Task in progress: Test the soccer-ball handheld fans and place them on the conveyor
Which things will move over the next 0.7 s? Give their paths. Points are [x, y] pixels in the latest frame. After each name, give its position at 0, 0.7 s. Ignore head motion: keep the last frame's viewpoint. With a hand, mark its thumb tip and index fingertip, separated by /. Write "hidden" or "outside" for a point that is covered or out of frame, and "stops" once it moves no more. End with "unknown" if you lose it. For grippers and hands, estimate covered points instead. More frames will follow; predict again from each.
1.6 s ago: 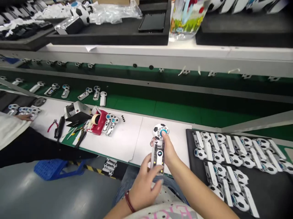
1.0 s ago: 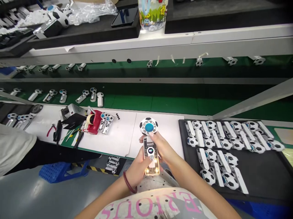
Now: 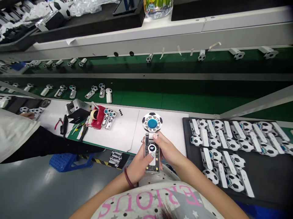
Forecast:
soccer-ball handheld fan: [152, 143] [157, 153]
left hand: [153, 152]/[155, 143] [160, 170]/[161, 151]
right hand: [152, 134]/[146, 134] [156, 148]/[150, 148]

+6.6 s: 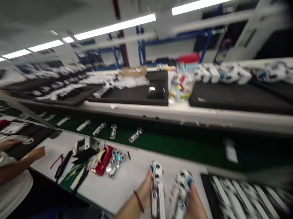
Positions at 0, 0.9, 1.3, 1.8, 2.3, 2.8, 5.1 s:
soccer-ball handheld fan: [157, 190] [164, 207] [167, 210] [167, 211] [168, 211] [170, 212] [159, 152]
soccer-ball handheld fan: [181, 195] [188, 215] [188, 216] outside [192, 218] [194, 218] [203, 175]
left hand: [153, 170]/[165, 185] [163, 218]/[154, 184] outside/[157, 184] outside/[155, 185] outside/[156, 186] outside/[156, 186] [160, 153]/[160, 156]
right hand: [183, 183]/[174, 182] outside/[181, 199] outside/[180, 199] outside/[182, 199] outside/[183, 202] outside/[185, 204] [202, 175]/[201, 175]

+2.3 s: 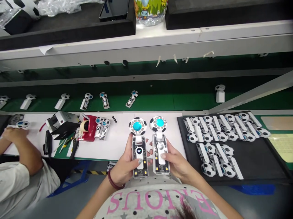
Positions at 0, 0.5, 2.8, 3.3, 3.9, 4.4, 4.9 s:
soccer-ball handheld fan: [139, 147] [141, 147] [138, 93] [145, 91] [163, 88] stops
soccer-ball handheld fan: [160, 145] [161, 144] [175, 115] [165, 96] stops
soccer-ball handheld fan: [104, 100] [104, 100] [104, 100] [123, 86] [116, 62] [113, 78] [126, 114]
soccer-ball handheld fan: [132, 99] [132, 99] [132, 99] [132, 99] [141, 76] hidden [159, 96]
left hand: [141, 156]/[133, 133] [142, 156]/[133, 133] [139, 108]/[140, 111] [126, 98]/[124, 98] [131, 100]/[133, 103] [124, 105]/[132, 110] [133, 132]/[132, 125]
right hand: [160, 155]/[156, 137] [162, 153]/[157, 137] [174, 115]/[174, 116] unknown

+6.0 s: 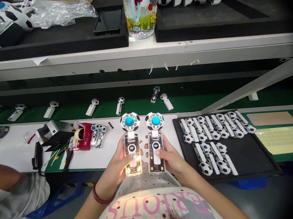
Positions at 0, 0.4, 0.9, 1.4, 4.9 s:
soccer-ball handheld fan: [156, 143] [155, 142] [156, 140] [157, 139] [170, 96]
soccer-ball handheld fan: [120, 105] [120, 105] [120, 105] [120, 105] [145, 102]
soccer-ball handheld fan: [92, 107] [92, 107] [92, 107] [92, 107] [123, 107]
left hand: [135, 152]/[131, 133] [134, 153]/[130, 134] [134, 155]/[131, 133] [134, 155]/[131, 134] [121, 104]/[126, 107]
right hand: [156, 151]/[152, 130] [156, 150]/[153, 129] [157, 152]/[155, 128] [157, 151]/[155, 127] [144, 102]/[144, 103]

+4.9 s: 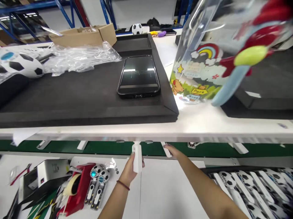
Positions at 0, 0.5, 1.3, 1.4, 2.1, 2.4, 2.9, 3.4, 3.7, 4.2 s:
soccer-ball handheld fan: [166, 149] [204, 213] outside outside outside hidden hidden hidden hidden hidden
soccer-ball handheld fan: [137, 157] [103, 214] outside outside outside outside hidden hidden hidden hidden
left hand: [135, 152]/[141, 155] outside/[100, 187] outside outside outside outside outside outside outside outside
right hand: [163, 144]/[162, 144] [198, 199]/[187, 181] outside outside outside outside outside unknown

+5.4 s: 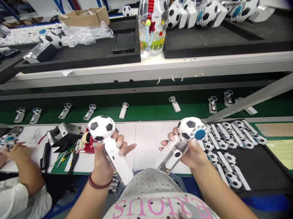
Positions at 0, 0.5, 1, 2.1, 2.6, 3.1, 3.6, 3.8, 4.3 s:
soccer-ball handheld fan: [182, 145] [192, 131] [201, 119] [151, 95] stops
soccer-ball handheld fan: [111, 149] [108, 131] [107, 123] [144, 96] stops
soccer-ball handheld fan: [124, 110] [124, 110] [124, 110] [137, 108] [144, 116] [143, 127] [148, 125] [147, 128] [151, 138]
soccer-ball handheld fan: [90, 111] [90, 111] [90, 111] [90, 111] [90, 111] [103, 104] [112, 105] [115, 102] [127, 129]

